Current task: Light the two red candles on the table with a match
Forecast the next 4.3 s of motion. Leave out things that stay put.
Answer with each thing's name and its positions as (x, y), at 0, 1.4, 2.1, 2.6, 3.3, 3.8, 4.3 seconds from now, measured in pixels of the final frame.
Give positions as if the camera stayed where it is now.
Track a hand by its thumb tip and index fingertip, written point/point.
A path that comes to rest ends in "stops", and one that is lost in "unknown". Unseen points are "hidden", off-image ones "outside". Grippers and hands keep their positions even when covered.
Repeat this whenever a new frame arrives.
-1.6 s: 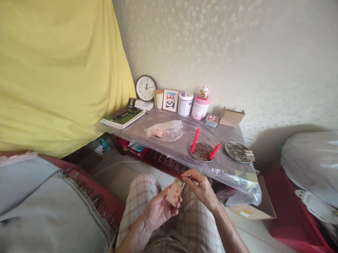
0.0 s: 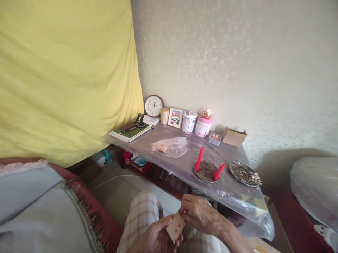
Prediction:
small tan matchbox: (176, 227) (176, 229) (175, 227) (173, 218) (176, 217) (177, 220) (174, 213)
left hand: (172, 215)/(181, 224) (173, 218)/(181, 223) (171, 217)/(179, 217) (170, 213)/(176, 206) (173, 214)/(178, 201) (174, 214)/(179, 202) (170, 208)/(176, 199)
right hand: (183, 212)/(181, 216) (182, 216)/(182, 219) (187, 214)/(183, 217) (190, 203)/(186, 205) (189, 203)/(185, 207) (183, 207)/(181, 213) (189, 202)/(187, 199)

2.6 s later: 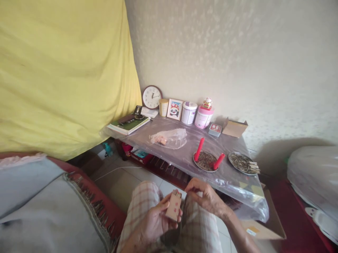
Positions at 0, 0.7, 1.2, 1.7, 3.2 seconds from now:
small tan matchbox: (174, 206) (177, 204) (178, 208) (175, 201) (175, 198)
left hand: (171, 201)/(176, 195) (174, 202)/(178, 191) (174, 202)/(180, 191) (171, 197)/(176, 188) (171, 195)/(175, 186)
right hand: (190, 191)/(186, 193) (189, 192)/(185, 196) (184, 196)/(182, 201) (190, 191)/(187, 188) (177, 215)/(181, 189)

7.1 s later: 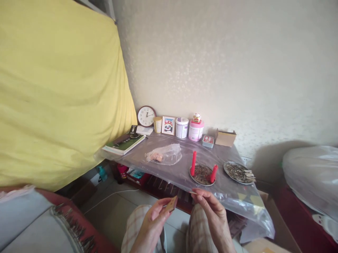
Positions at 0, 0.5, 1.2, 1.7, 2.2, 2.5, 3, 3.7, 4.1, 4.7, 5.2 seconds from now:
small tan matchbox: (171, 205) (174, 197) (174, 194) (173, 193) (173, 192) (174, 192) (175, 191) (170, 194) (159, 197) (156, 203) (157, 203)
wooden matchstick: (191, 193) (184, 192) (181, 190) (184, 187) (191, 183) (189, 185) (181, 188) (195, 179) (200, 177) (200, 170) (200, 164)
left hand: (170, 208)/(173, 200) (173, 200)/(176, 192) (171, 195)/(175, 192) (171, 194)/(173, 192) (168, 194)/(171, 192) (171, 193)/(173, 192) (172, 192)/(174, 190) (165, 194)/(167, 193) (154, 197)/(158, 196) (149, 204)/(155, 200) (148, 204)/(155, 199)
right hand: (197, 196)/(196, 193) (191, 198)/(186, 193) (188, 198)/(183, 195) (194, 197)/(189, 195) (198, 184)/(195, 183) (195, 188)/(193, 187) (187, 195)/(183, 195) (199, 179)/(197, 181) (203, 176)/(201, 178) (206, 173)/(207, 174) (205, 167)/(207, 168)

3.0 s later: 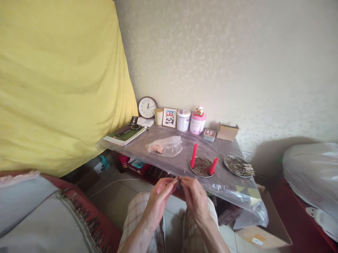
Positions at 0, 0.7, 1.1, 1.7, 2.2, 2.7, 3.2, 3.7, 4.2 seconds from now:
small tan matchbox: (175, 182) (169, 185) (159, 187) (156, 193) stops
wooden matchstick: (181, 179) (195, 171) (200, 169) (201, 163) (201, 157) (205, 151) (207, 148) (207, 145) (202, 145)
left hand: (172, 183)/(174, 181) (165, 185)/(167, 184) (154, 187)/(157, 186) (149, 193)/(155, 189) stops
right hand: (187, 186)/(182, 186) (199, 172)/(197, 174) (203, 169)/(201, 171) (207, 166)/(207, 167) (206, 161)/(207, 162) (210, 155)/(210, 157) (212, 153)/(213, 154) (211, 147)/(210, 150) (206, 148)/(205, 151)

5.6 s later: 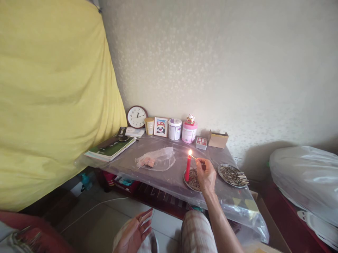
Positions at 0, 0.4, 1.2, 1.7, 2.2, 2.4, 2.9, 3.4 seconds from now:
wooden matchstick: (194, 157) (194, 157) (218, 159) (221, 172) (217, 173) stops
right hand: (198, 160)/(196, 162) (199, 160)/(197, 162) (224, 164)/(223, 167) (226, 177)/(224, 178) (223, 177)/(220, 179) stops

